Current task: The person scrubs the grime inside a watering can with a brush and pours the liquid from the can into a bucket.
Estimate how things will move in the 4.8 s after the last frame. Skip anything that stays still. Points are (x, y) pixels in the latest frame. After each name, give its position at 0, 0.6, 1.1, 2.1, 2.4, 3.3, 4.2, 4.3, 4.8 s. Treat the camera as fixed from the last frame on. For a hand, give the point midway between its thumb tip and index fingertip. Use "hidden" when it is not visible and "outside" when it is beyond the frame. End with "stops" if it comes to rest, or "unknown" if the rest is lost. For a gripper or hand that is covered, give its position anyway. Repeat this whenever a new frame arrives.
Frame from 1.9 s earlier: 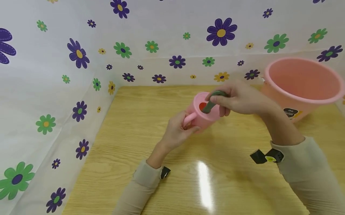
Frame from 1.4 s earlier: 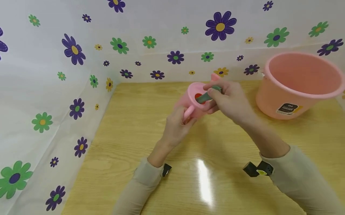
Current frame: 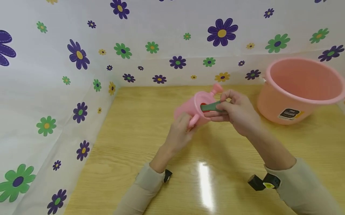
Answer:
pink watering can: (195, 109) (203, 114) (206, 117) (204, 116) (203, 115) (200, 114) (189, 106) (190, 106) (193, 108)
green scrub brush: (209, 107) (213, 112) (211, 112) (209, 110) (208, 109) (206, 110) (197, 101) (197, 99) (200, 100)
left hand: (189, 124) (193, 126) (195, 129) (194, 126) (194, 126) (190, 125) (181, 120) stops
right hand: (209, 104) (211, 118) (211, 110) (207, 107) (206, 104) (203, 106) (191, 106) (191, 99) (189, 94)

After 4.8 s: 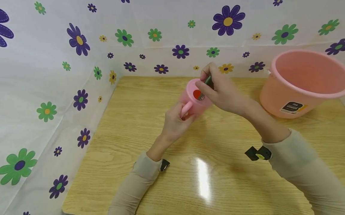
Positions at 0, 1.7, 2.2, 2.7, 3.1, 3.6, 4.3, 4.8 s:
pink watering can: (196, 100) (204, 106) (203, 105) (195, 98) (195, 98) (198, 100) (196, 99) (195, 97)
green scrub brush: (204, 91) (210, 99) (211, 98) (207, 99) (210, 101) (213, 108) (208, 105) (207, 103)
left hand: (185, 112) (192, 116) (193, 118) (188, 115) (187, 115) (189, 118) (188, 116) (187, 115)
right hand: (193, 85) (196, 85) (199, 100) (206, 103) (206, 103) (207, 117) (209, 111) (207, 107)

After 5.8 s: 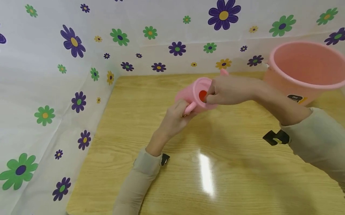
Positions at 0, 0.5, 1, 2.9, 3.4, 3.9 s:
green scrub brush: (206, 100) (208, 97) (210, 93) hidden (213, 85) (209, 90)

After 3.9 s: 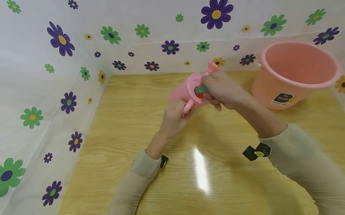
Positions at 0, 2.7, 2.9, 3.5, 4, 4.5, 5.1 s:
pink watering can: (189, 93) (199, 99) (197, 100) (199, 99) (193, 98) (200, 101) (199, 103)
green scrub brush: (202, 90) hidden (201, 100) (205, 98) (201, 99) (206, 98) (200, 94)

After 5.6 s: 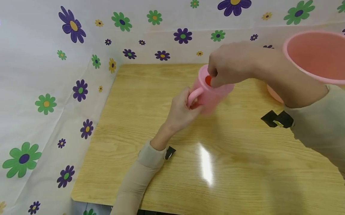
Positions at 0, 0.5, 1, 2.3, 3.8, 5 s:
green scrub brush: (212, 83) (213, 83) (214, 83) (213, 74) (210, 78) (213, 85)
left hand: (193, 103) (193, 103) (194, 103) (191, 104) (187, 99) (190, 103)
right hand: (209, 86) (210, 85) (208, 85) (208, 75) (203, 69) (212, 80)

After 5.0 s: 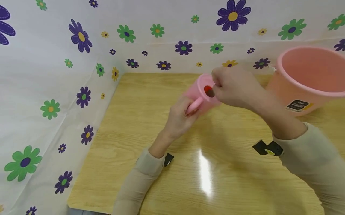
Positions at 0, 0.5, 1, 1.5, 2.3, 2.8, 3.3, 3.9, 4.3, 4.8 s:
pink watering can: (203, 96) (202, 99) (205, 102) (203, 99) (211, 101) (209, 99) (207, 103) (211, 109) (214, 112) (214, 111)
green scrub brush: (211, 93) (209, 93) (212, 97) (214, 97) (228, 88) (229, 99) (230, 103) (236, 107) (237, 110) (239, 108)
left hand: (190, 110) (193, 111) (192, 114) (194, 114) (196, 116) (193, 115) (194, 119) (198, 123) (199, 125) (201, 124)
right hand: (211, 89) (208, 91) (210, 89) (215, 92) (226, 83) (230, 99) (231, 97) (239, 97) (238, 99) (247, 95)

